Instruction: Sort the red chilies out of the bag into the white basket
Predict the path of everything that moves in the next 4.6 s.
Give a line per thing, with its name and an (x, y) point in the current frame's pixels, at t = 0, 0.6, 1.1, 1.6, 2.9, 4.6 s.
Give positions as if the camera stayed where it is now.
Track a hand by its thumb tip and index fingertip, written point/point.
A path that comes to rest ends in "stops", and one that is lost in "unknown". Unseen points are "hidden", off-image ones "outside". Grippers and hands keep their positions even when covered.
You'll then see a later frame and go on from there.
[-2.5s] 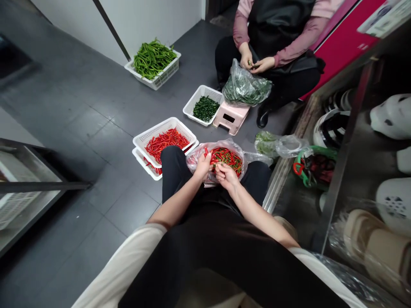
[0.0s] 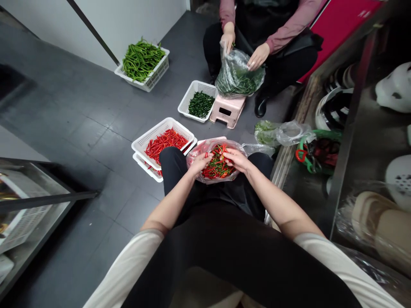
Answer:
handful of red chilies: (227, 157) (223, 163) (226, 158) (226, 159) (222, 168) (212, 165)
left hand: (213, 156)/(213, 157) (215, 153)/(215, 152) (214, 154)/(211, 156) (217, 153)/(212, 158) (219, 157)/(213, 162) (204, 157)/(203, 156)
right hand: (222, 154)/(221, 155) (218, 157)/(221, 159) (219, 156)/(222, 158) (221, 157)/(220, 159) (214, 169)/(223, 172) (204, 168)/(202, 164)

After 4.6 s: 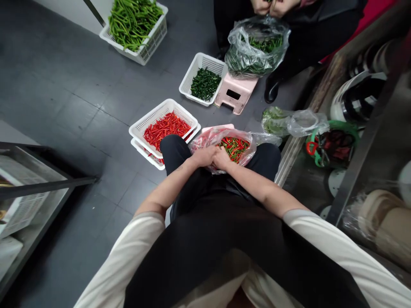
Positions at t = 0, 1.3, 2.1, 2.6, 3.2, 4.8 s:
handful of red chilies: (219, 156) (241, 153) (235, 152) (242, 148) (230, 153) (238, 166)
left hand: (213, 148)/(212, 147) (228, 144)/(227, 149) (226, 151)/(227, 148) unknown
right hand: (211, 159)/(207, 154) (237, 143)/(235, 145) (233, 146)/(234, 144) (236, 142)/(235, 143) (225, 150)/(225, 152) (227, 161)/(233, 165)

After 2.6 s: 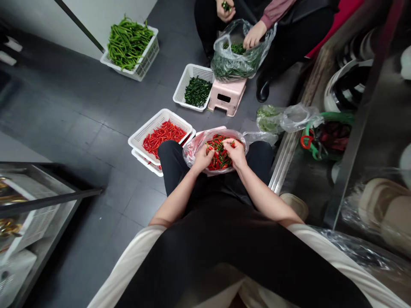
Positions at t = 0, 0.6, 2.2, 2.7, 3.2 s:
handful of red chilies: (229, 149) (219, 154) (226, 166) (225, 155) (226, 152)
right hand: (222, 144)/(222, 144) (213, 151)/(215, 154) (214, 162)/(221, 166) (224, 146)/(223, 149) (217, 152)/(221, 154)

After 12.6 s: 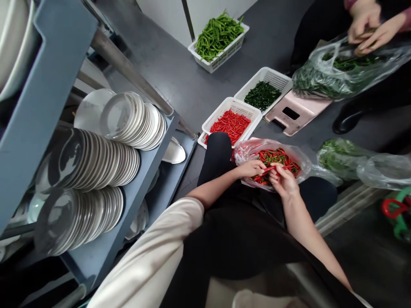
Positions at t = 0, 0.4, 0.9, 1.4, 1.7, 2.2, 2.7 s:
handful of red chilies: (273, 173) (287, 171) (289, 171) (282, 165) (285, 162) (279, 164) hidden
left hand: (264, 172)/(266, 169) (258, 164)/(260, 164) (261, 174)/(261, 168) (268, 169)/(261, 168) (263, 166)/(259, 167) (269, 169)/(264, 169) (269, 167)/(265, 167)
right hand: (276, 168)/(275, 167) (284, 161)/(285, 167) (284, 165)/(284, 165) (274, 160)/(274, 162) (275, 157)/(280, 161) (272, 160)/(275, 164) unknown

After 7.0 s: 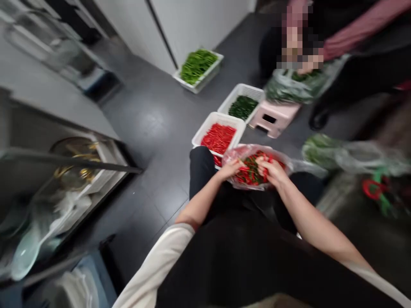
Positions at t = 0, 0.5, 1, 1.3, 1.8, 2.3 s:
handful of red chilies: (265, 167) (253, 162) (263, 171) (262, 169) (268, 173) (224, 134)
right hand: (252, 163)/(255, 166) (254, 163)/(254, 163) (255, 168)/(258, 171) (257, 169)/(261, 170) (263, 160)/(266, 164) unknown

